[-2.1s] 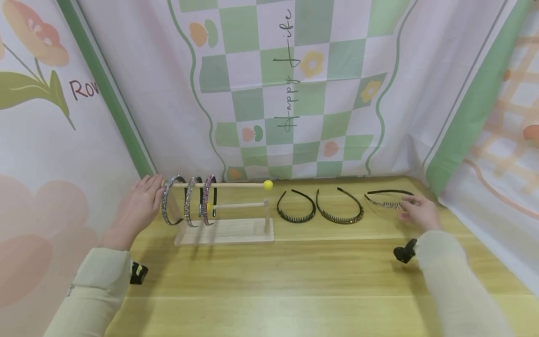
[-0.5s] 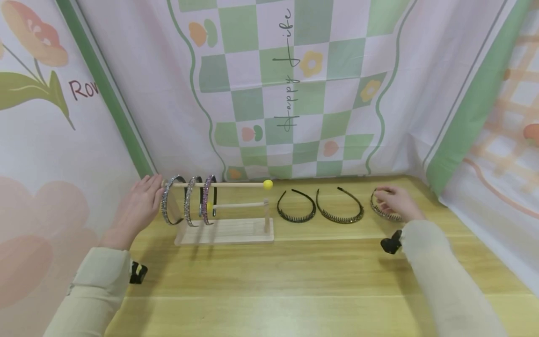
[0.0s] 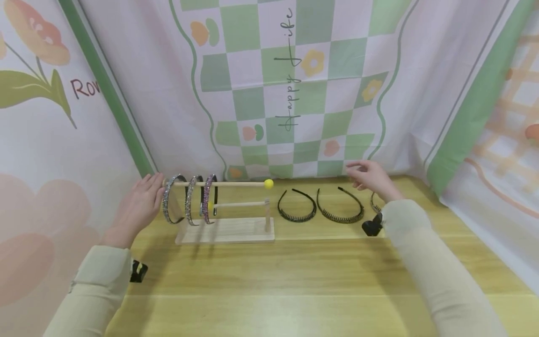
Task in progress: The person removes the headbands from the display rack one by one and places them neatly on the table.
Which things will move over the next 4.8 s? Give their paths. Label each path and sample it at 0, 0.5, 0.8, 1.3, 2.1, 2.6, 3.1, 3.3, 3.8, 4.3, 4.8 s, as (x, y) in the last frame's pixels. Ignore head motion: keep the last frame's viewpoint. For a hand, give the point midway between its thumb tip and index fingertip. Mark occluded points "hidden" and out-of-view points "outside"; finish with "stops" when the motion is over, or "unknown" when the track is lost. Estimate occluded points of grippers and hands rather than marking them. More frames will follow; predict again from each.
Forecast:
purple rhinestone headband: (207, 198) (207, 198) (207, 198) (207, 198) (207, 198) (207, 198) (206, 198) (208, 198) (210, 196) (215, 189) (225, 181)
right hand: (357, 168) (322, 152) (301, 150) (270, 153) (231, 173) (220, 181) (213, 185) (213, 186) (217, 184) (221, 176) (232, 166)

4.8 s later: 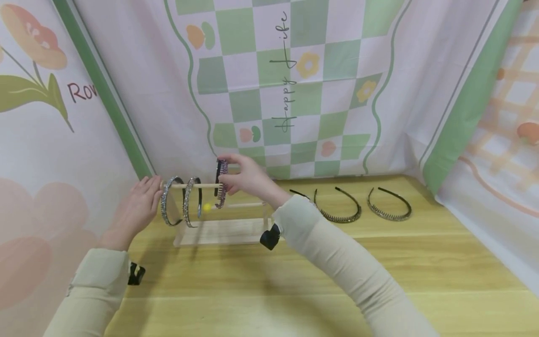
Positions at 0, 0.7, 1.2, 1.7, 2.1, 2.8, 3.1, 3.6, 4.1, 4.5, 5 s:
purple rhinestone headband: (222, 183) (250, 174) (271, 174) (288, 176) (292, 187) (299, 210) (302, 218) (311, 227) (319, 238) (312, 254) (305, 268)
right hand: (230, 168) (257, 159) (280, 158) (296, 162) (301, 175) (308, 196) (310, 204) (318, 212) (329, 224) (334, 246) (326, 268)

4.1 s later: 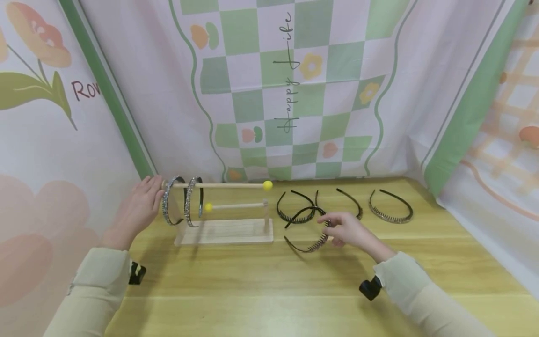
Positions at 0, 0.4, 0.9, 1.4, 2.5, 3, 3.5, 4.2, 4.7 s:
purple rhinestone headband: (320, 240) (313, 255) (306, 269) stops
right hand: (331, 225) (335, 248) (327, 269) (322, 271) (311, 236) (292, 208) (264, 190) (238, 173) (222, 173)

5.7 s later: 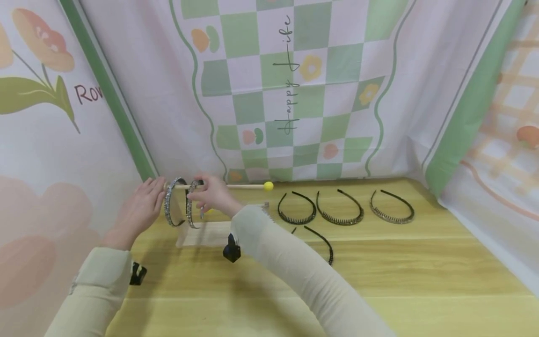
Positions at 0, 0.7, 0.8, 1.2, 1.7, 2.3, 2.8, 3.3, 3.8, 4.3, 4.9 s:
silver rhinestone headband: (190, 201) (191, 203) (192, 203) (198, 197) (202, 188) (227, 176) (245, 172) (267, 171) (288, 171) (307, 175) (330, 185)
right hand: (201, 186) (200, 187) (201, 187) (205, 182) (210, 172) (237, 161) (257, 157) (278, 155) (300, 156) (319, 161) (344, 170)

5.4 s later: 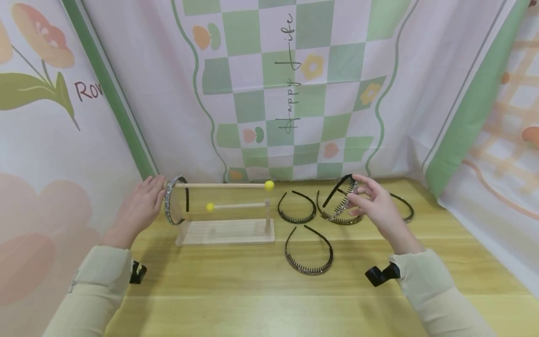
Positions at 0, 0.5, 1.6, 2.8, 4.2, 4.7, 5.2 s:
silver rhinestone headband: (347, 198) (354, 217) (367, 249) (361, 269) (367, 273) stops
right hand: (361, 185) (368, 202) (386, 244) (376, 271) (348, 201) (316, 174) (285, 158)

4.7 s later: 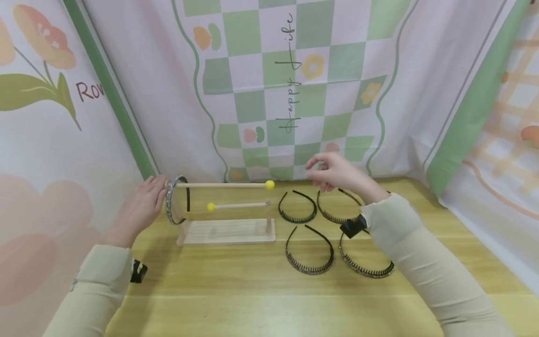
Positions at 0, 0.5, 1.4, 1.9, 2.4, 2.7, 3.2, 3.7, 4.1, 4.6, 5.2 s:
blue-silver rhinestone headband: (169, 199) (169, 199) (169, 199) (169, 199) (169, 199) (169, 199) (169, 199) (167, 198) (177, 200) (184, 202) (200, 193)
right hand: (317, 173) (285, 158) (228, 163) (209, 172) (196, 180) (191, 182) (187, 186) (187, 187) (189, 186) (194, 189) (210, 173)

